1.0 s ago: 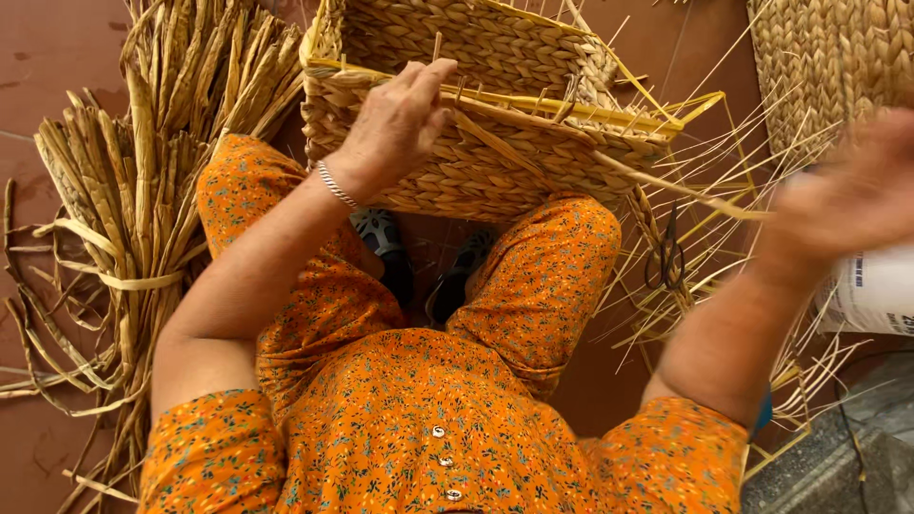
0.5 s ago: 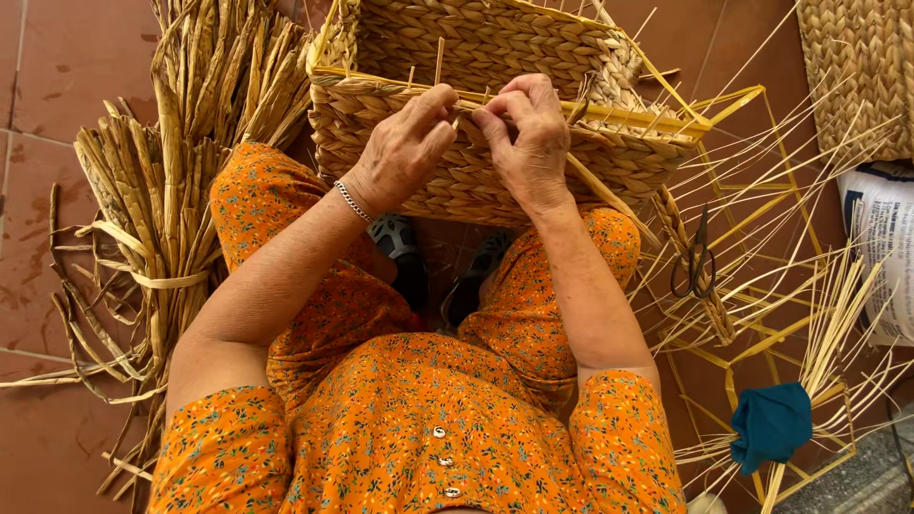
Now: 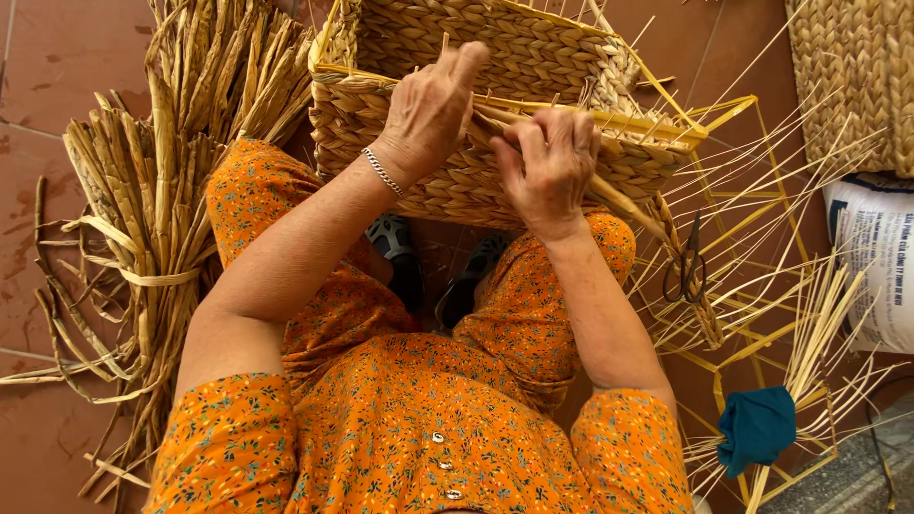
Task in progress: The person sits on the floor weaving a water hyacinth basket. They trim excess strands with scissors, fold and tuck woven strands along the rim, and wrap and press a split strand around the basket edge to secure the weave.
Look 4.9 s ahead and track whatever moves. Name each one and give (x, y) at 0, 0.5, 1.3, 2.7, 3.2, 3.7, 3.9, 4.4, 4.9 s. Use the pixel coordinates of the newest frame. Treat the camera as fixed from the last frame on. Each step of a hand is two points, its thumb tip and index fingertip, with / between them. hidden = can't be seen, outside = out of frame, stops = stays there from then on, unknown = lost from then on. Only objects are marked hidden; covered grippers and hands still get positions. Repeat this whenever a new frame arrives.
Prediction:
long dried water hyacinth weaving strand: (603, 190) (609, 190) (602, 178) (553, 176) (561, 52) (522, 35) (535, 23) (639, 34) (546, 46)
left hand: (460, 83)/(468, 66) (472, 126)/(490, 108) (478, 105)/(472, 103) (488, 114)/(488, 104) (477, 126)/(502, 114) (474, 73)/(460, 83) (481, 43)/(459, 43) (490, 100)/(516, 101) (498, 92)/(497, 93)
right hand: (493, 142)/(515, 132) (528, 116)/(539, 121) (506, 116)/(540, 125) (572, 178)/(569, 183) (545, 105)/(568, 93) (515, 105)/(524, 92) (507, 109)/(514, 94) (485, 122)/(507, 87) (543, 117)/(565, 82)

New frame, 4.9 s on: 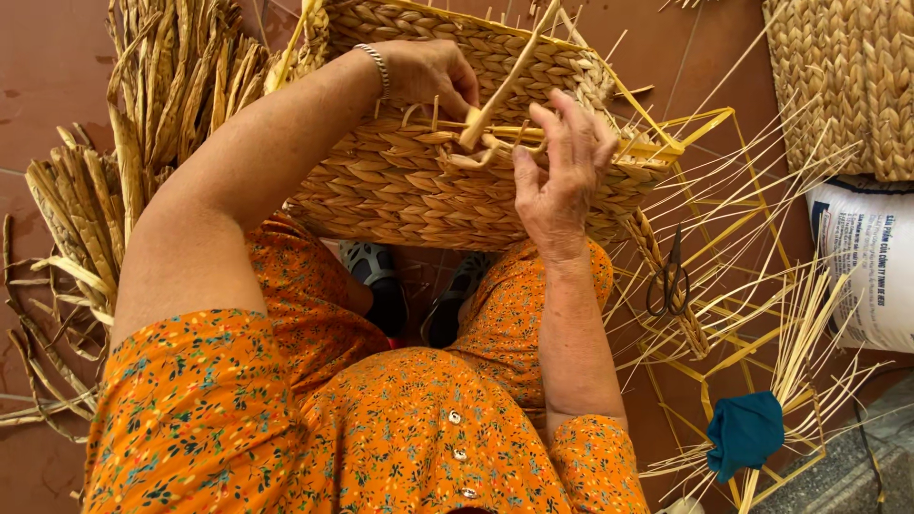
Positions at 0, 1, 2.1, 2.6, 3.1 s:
long dried water hyacinth weaving strand: (514, 71) (465, 119) (475, 82) (524, 71) (554, 87)
left hand: (468, 119)/(467, 119) (437, 75)/(444, 67) (462, 109)/(422, 111) (494, 132)/(491, 127) (511, 140)/(510, 135)
right hand: (512, 148)/(531, 116) (482, 152)/(516, 103) (480, 170)/(524, 104) (498, 152)/(522, 123) (527, 180)/(540, 178)

